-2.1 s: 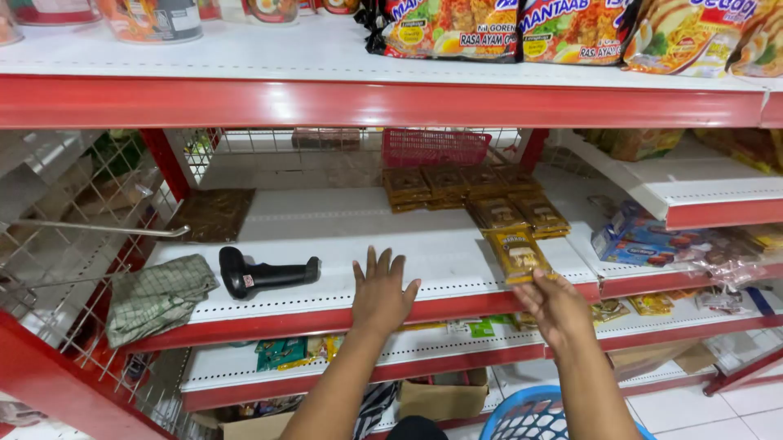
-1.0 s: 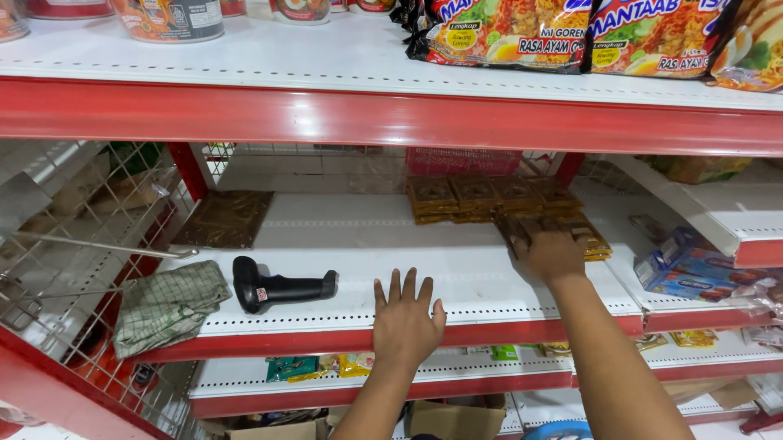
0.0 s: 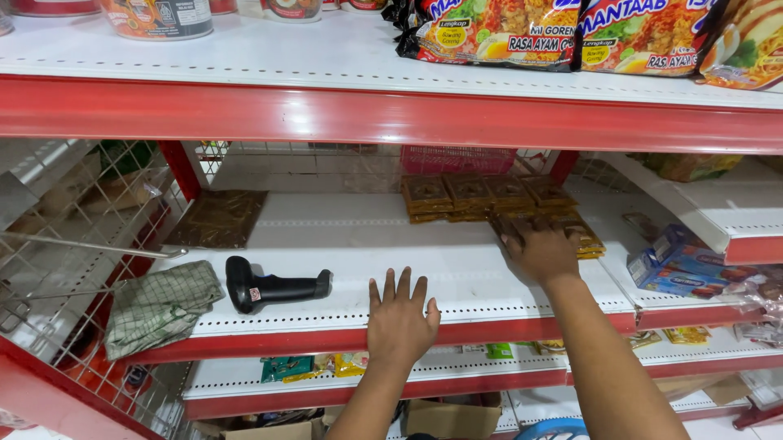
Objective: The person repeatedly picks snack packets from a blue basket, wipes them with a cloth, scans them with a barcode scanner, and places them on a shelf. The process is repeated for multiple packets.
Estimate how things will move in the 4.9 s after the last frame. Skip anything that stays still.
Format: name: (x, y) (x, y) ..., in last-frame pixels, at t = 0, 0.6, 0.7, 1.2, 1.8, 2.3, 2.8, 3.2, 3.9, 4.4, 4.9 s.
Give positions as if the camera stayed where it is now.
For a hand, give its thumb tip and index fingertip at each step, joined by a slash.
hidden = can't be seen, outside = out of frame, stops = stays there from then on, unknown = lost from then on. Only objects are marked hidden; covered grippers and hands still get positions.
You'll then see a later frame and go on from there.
gold-brown snack packet: (513, 226) (514, 228) (522, 226) (522, 226) (522, 226) (515, 227) (513, 226) (512, 226) (530, 221) stops
left hand: (431, 302)/(420, 278) (431, 303)/(420, 279) (430, 301)/(419, 277) (431, 299)/(420, 275) (431, 299)/(420, 275) (430, 300)/(419, 275) (429, 300)/(418, 275) (430, 299)/(417, 276) (429, 291)/(418, 269) outside outside
right hand: (506, 240)/(512, 216) (511, 239)/(533, 215) (547, 229)/(558, 213) (523, 268)/(540, 236) (517, 243)/(538, 211) (518, 244)/(528, 220) (514, 245)/(528, 219) (515, 243)/(527, 214) (522, 332)/(554, 303) outside outside

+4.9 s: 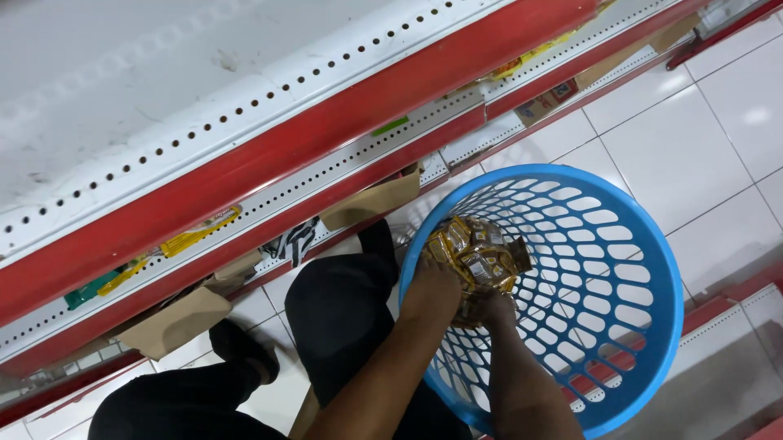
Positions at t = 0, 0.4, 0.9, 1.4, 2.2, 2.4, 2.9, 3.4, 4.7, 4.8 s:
gold-brown snack packet: hidden hidden hidden (461, 316) (178, 384) (172, 379) (171, 387) hidden (135, 434) (139, 411)
green checked cloth: outside outside outside outside outside outside (132, 349) (186, 396) outside outside
left hand: (446, 290)/(440, 282) (448, 296)/(444, 279) (449, 292)/(449, 287) (379, 361)/(377, 344) (189, 396)/(182, 367) (183, 393)/(170, 368) (155, 391)/(151, 363) (168, 370)/(207, 340) outside/(125, 377) outside/(136, 373)
right hand: (477, 302)/(475, 291) (467, 304)/(481, 300) (476, 303)/(473, 284) (486, 330)/(482, 315) outside outside (129, 378)/(115, 351) (213, 426)/(158, 422) outside outside

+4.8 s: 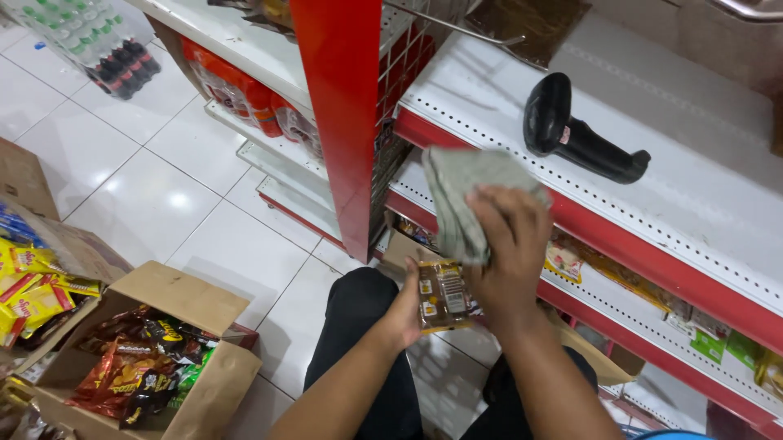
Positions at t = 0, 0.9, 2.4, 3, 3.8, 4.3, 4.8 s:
gold-brown snack packet: (443, 295) (445, 275) (447, 290) (470, 312) (488, 316) outside outside
green checked cloth: (475, 196) (445, 127) stops
black barcode scanner: (576, 134) (565, 195) (553, 136) (574, 164) stops
left hand: (402, 256)/(456, 275) (440, 274)/(441, 260) (453, 289)/(447, 272) (468, 306)/(478, 314) (459, 303)/(461, 300) (523, 348)/(528, 329) (777, 312)/(781, 290)
right hand: (461, 234)/(474, 196) (530, 215)/(574, 193) (517, 150)/(566, 116) (487, 336)/(491, 311) (503, 341)/(500, 328) outside outside

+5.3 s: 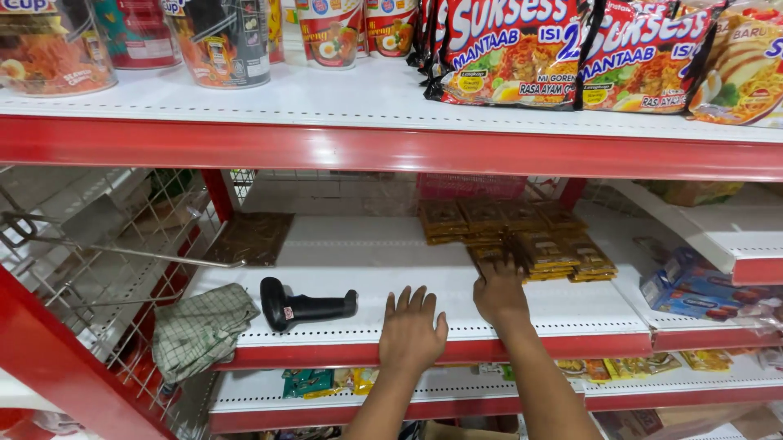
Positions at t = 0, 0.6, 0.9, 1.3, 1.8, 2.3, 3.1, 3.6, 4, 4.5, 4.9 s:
right hand: (481, 279)/(483, 256) (482, 277)/(483, 262) (479, 276)/(480, 259) (476, 274)/(481, 257) (472, 272)/(482, 260) (470, 272)/(482, 259) stops

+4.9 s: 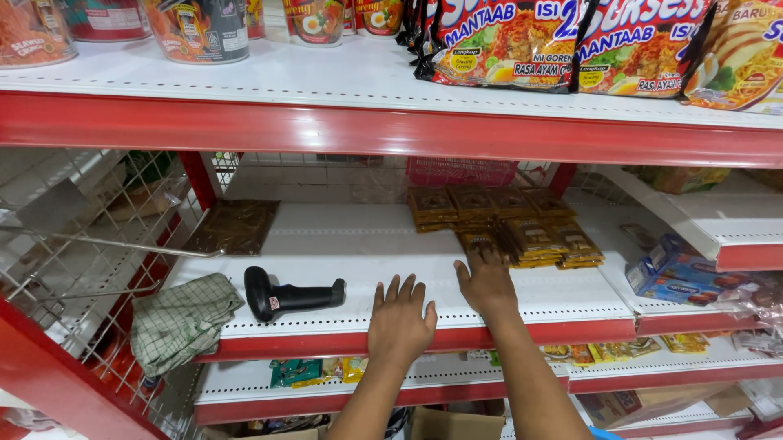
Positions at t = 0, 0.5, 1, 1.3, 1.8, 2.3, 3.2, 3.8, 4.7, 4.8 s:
green checked cloth: (182, 321) (182, 321) (182, 321) (182, 321) (182, 321) (182, 321) (182, 321) (182, 321) (251, 374) (302, 391)
left hand: (430, 304)/(418, 286) (432, 306)/(419, 288) (462, 334)/(439, 297) (572, 439)/(559, 393) (530, 423)/(523, 386) (530, 419)/(524, 386) outside outside outside/(323, 433) outside/(319, 434)
right hand: (459, 263)/(472, 249) (456, 307)/(467, 284) outside outside outside outside outside (376, 434)/(379, 421) (247, 377)/(258, 354) (301, 390)/(307, 374)

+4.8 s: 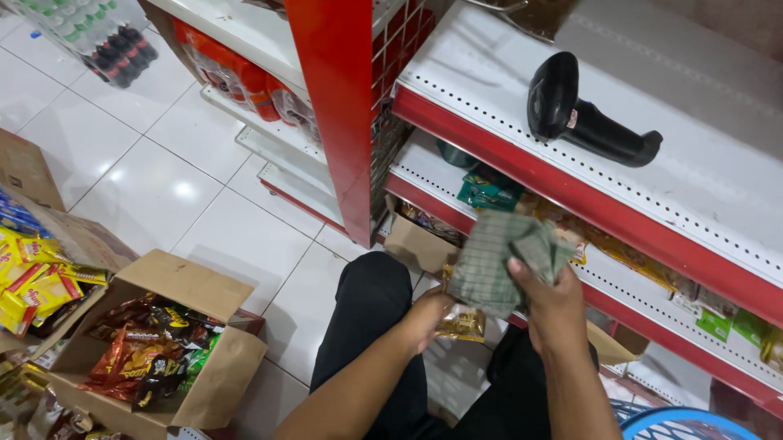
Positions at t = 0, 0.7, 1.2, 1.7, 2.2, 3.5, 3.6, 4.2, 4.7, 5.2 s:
gold-brown snack packet: (461, 315) (471, 290) (446, 303) (445, 347) (442, 293) (447, 284) (446, 282) (452, 284) (448, 292) (442, 291)
green checked cloth: (508, 259) (475, 321) (549, 318) (461, 313) (486, 130) (454, 93) stops
black barcode scanner: (585, 119) (585, 119) (585, 119) (585, 119) (585, 119) (591, 274) (537, 308) (510, 336) (575, 114) (576, 117)
left hand: (455, 298)/(468, 288) (448, 275)/(476, 286) (434, 273)/(441, 275) (427, 272)/(471, 291) (398, 256)/(455, 260) (421, 263)/(443, 262) (421, 263)/(443, 261) (434, 268)/(448, 263) (460, 293)/(451, 269) (442, 290)/(448, 281)
right hand: (517, 262)/(521, 246) (479, 353)/(464, 309) (567, 320)/(565, 306) (457, 342)/(454, 295) (456, 172)/(482, 135) (558, 303)/(601, 271) (536, 325)/(549, 308) (516, 342)/(513, 336) (542, 133)/(591, 101) (466, 274)/(491, 212)

